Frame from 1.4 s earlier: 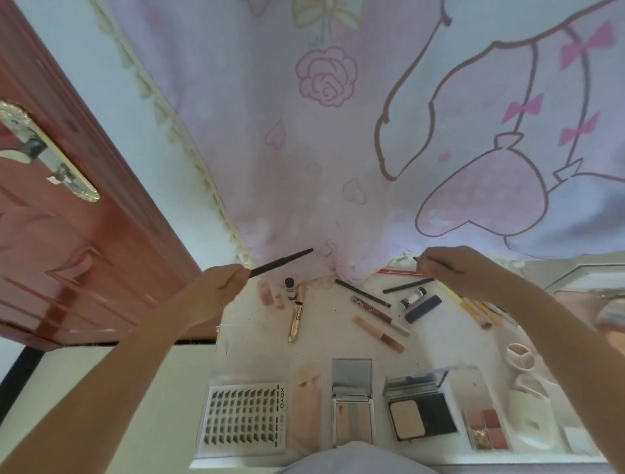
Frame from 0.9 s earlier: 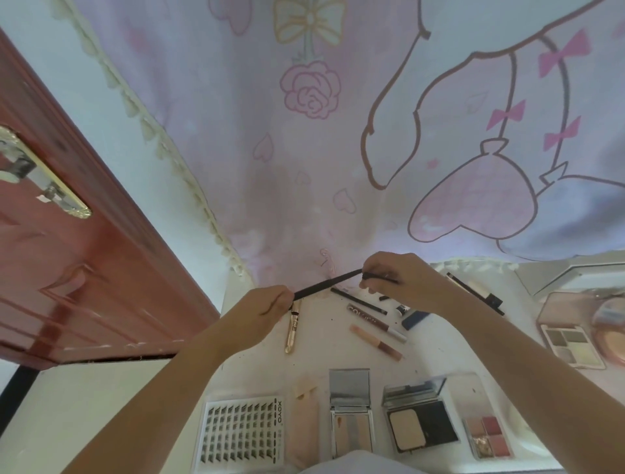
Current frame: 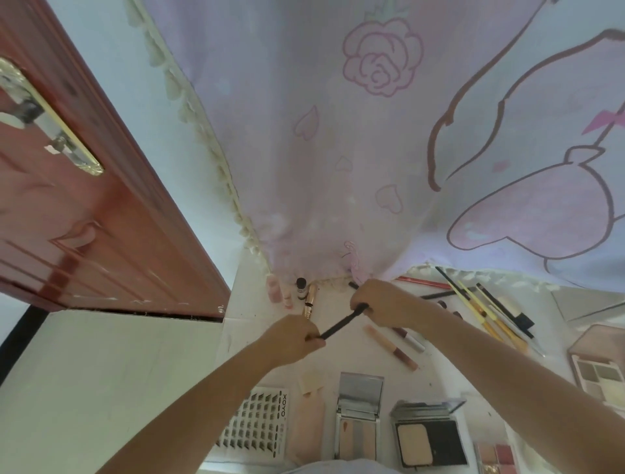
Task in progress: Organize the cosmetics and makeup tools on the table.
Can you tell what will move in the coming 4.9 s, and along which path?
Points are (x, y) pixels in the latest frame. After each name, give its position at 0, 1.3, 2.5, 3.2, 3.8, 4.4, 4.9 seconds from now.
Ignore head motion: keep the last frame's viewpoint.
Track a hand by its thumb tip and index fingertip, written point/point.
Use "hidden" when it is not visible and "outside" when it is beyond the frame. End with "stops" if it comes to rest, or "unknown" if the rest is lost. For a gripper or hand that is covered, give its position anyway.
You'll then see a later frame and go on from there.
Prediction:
black eyeliner pen: (340, 324) (322, 313) stops
peach tube with brown cap: (391, 348) (388, 343) (560, 2) outside outside outside (432, 39)
left hand: (325, 335)/(316, 340) (332, 331)/(327, 326) (504, 21)/(480, 53) outside outside outside (404, 49)/(380, 54)
right hand: (363, 304)/(350, 307) (400, 353)/(403, 349) outside outside outside outside (500, 19)/(491, 37)

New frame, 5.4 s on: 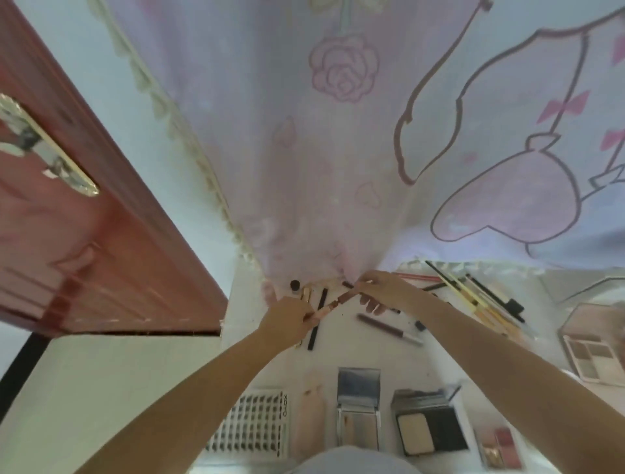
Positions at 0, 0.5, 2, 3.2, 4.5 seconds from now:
brown pencil with silver cap: (389, 329) (385, 325) outside hidden hidden
left hand: (319, 310)/(305, 325) (325, 328)/(318, 327) outside outside outside
right hand: (354, 284)/(353, 292) (394, 333)/(395, 325) outside unknown

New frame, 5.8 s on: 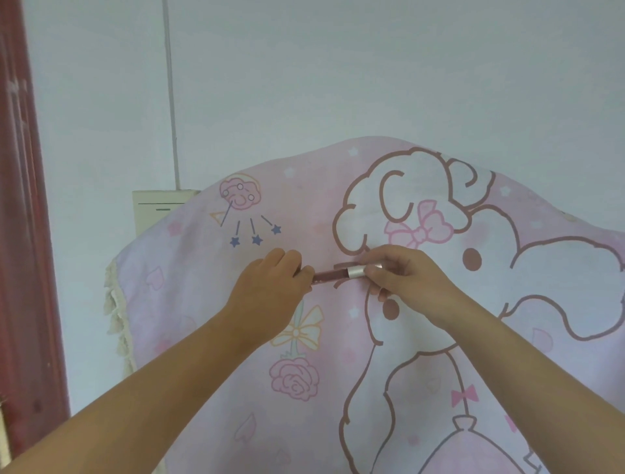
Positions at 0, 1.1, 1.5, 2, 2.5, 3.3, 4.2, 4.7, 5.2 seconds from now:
brown pencil with silver cap: (334, 275) outside outside outside stops
left hand: (296, 303)/(293, 289) outside outside outside outside outside outside outside outside
right hand: (363, 266)/(353, 264) outside outside outside outside outside outside outside outside

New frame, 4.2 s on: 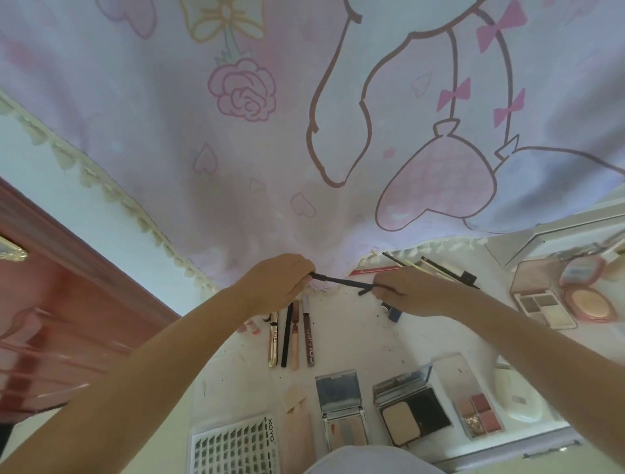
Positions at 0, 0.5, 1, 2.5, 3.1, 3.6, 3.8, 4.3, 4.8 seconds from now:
slim black eyebrow pencil: (346, 282) (330, 326) (318, 338) (313, 352) stops
small pale bottle with black cap: (390, 297) (390, 297) (390, 297) (342, 288) (354, 274) (353, 275) (350, 274) (346, 282) (346, 298)
left hand: (311, 269)/(314, 268) (312, 298)/(319, 292) (306, 298)/(317, 296) (313, 261)/(326, 287) (341, 277)/(342, 281) (342, 277)/(341, 280) (340, 276)/(337, 280) (332, 285)/(333, 288) (334, 308)/(339, 310)
right hand: (371, 286)/(386, 304) (337, 343)/(345, 348) (355, 315)/(356, 319) (353, 256)/(347, 263) (362, 269)/(355, 258) (359, 252)/(356, 262) (359, 270)/(357, 267) (352, 276)/(345, 263) (358, 305)/(343, 294)

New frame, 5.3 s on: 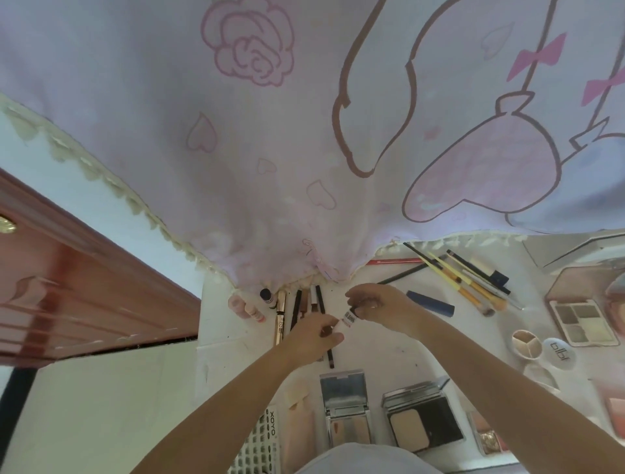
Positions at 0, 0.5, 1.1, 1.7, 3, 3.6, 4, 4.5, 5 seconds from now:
small pale bottle with black cap: (347, 320) (239, 334) (241, 324) stops
navy rectangular lipstick: (431, 304) (431, 304) (431, 304) (428, 302) (359, 319) (326, 332) (252, 348) (216, 327) (218, 325)
left hand: (342, 329)/(340, 331) (252, 329)/(250, 327) (249, 324)/(248, 333) (347, 333)/(345, 315) (346, 324)/(347, 316) (326, 340)/(327, 327) (253, 352)/(249, 347) (209, 325)/(203, 328) (234, 322)/(223, 317)
right hand: (355, 312)/(342, 296) (326, 330)/(340, 296) (331, 330)/(338, 296) (436, 323)/(441, 304) (384, 319)/(374, 310) (354, 333)/(344, 316) (337, 322)/(341, 295) (336, 331)/(347, 300) (336, 331)/(347, 299)

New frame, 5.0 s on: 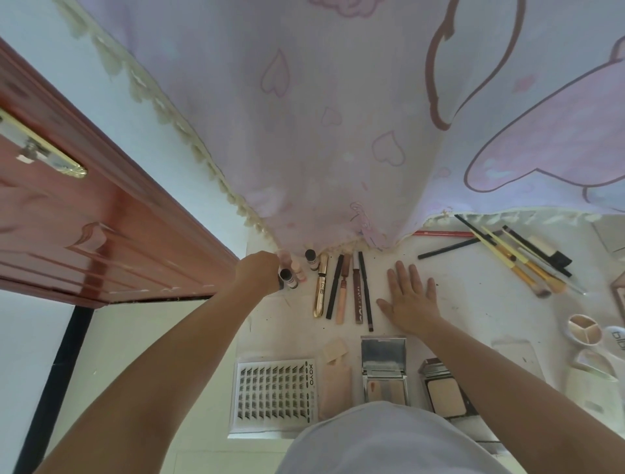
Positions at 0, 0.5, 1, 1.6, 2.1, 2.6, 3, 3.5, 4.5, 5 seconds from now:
red makeup pencil: (442, 234) (442, 234) (442, 234) (415, 250) (395, 275) (376, 254) (390, 262) (383, 296) (376, 288) (377, 273)
left hand: (280, 278)/(269, 273) (278, 274)/(269, 259) (322, 262)/(320, 254) (388, 265)/(379, 243) (382, 272)/(360, 290) (359, 254)/(342, 278) (373, 261)/(356, 284) (370, 311)/(364, 308) (378, 292)/(369, 295) (422, 301)/(411, 263)
right hand: (378, 297)/(390, 267) (387, 294)/(392, 267) (450, 251)/(450, 243) (438, 244)/(425, 236) (405, 278)/(414, 271) (456, 252)/(458, 257) (428, 255)/(418, 253) (395, 279)/(386, 272) (445, 293)/(428, 276) (539, 256)/(535, 258)

